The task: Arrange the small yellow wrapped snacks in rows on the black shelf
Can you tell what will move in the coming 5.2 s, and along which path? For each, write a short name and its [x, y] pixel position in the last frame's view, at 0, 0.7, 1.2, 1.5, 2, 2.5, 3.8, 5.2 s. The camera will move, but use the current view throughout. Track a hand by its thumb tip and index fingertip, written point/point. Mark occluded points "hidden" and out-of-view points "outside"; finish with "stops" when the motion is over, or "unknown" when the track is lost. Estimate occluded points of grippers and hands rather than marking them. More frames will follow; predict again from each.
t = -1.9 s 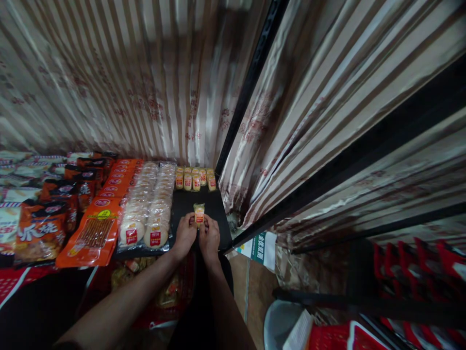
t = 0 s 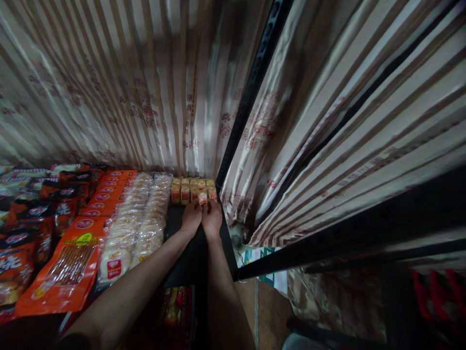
right hand: [207, 205]/[207, 199] [209, 206]/[211, 197] [207, 206]/[209, 196] [206, 206]/[208, 197] [207, 206]/[207, 197] [205, 206]/[207, 197] [204, 207]/[201, 199] [200, 256]/[197, 246]

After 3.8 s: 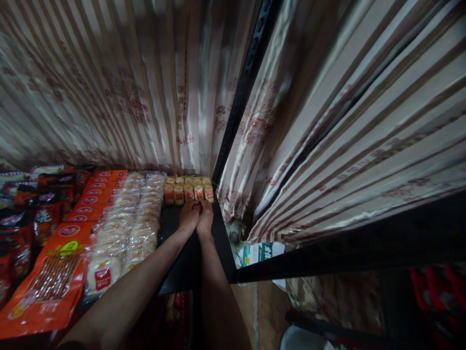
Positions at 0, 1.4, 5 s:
right hand: [200, 207]/[197, 198] [197, 259]/[193, 248] unknown

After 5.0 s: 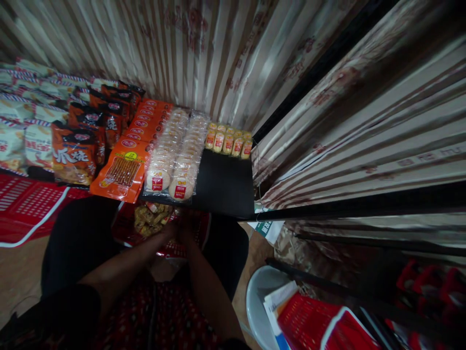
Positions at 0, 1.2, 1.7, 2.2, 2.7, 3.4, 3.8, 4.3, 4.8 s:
small yellow wrapped snack: hidden hidden [181, 228] [185, 229] [189, 231] [195, 231] [200, 231] [208, 224] [214, 214]

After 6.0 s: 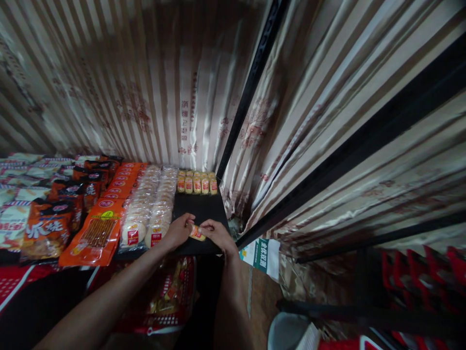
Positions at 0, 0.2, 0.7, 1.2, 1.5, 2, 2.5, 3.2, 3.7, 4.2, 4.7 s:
small yellow wrapped snack: [197, 233] [200, 230] [201, 218] [201, 211] [202, 208] [204, 201] [209, 194] [212, 191] [213, 190] stops
left hand: [191, 226]/[196, 219] [193, 223]/[200, 217] [196, 210]/[201, 204] [195, 204]/[199, 196] [196, 202]/[201, 197] [200, 205]/[199, 193] [205, 202]/[207, 194] [209, 198]/[212, 191] [209, 198]/[212, 189] [210, 199]/[214, 190] [212, 199]/[216, 191]
right hand: [198, 230]/[200, 229] [197, 228]/[197, 225] [198, 214]/[198, 213] [200, 208]/[199, 208] [202, 204]/[202, 204] [206, 199]/[205, 199] [212, 198]/[212, 192] [214, 200]/[216, 189] stops

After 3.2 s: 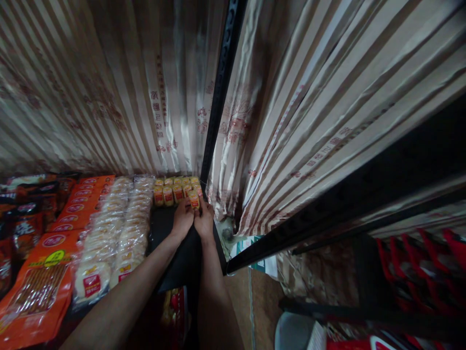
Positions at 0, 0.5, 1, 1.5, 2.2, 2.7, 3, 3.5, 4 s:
left hand: [192, 210]/[195, 199] [192, 209]/[195, 197] [194, 209]/[197, 197] [195, 210]/[200, 199] [195, 208]/[199, 201] [194, 208]/[199, 202] [193, 209]/[197, 202] [192, 212]/[195, 205] [194, 224]/[198, 221]
right hand: [198, 210]/[200, 196] [200, 211]/[201, 197] [200, 210]/[201, 197] [200, 211]/[201, 198] [201, 211]/[200, 199] [202, 211]/[200, 200] [202, 211]/[200, 200] [203, 211]/[201, 201] [201, 223]/[196, 214]

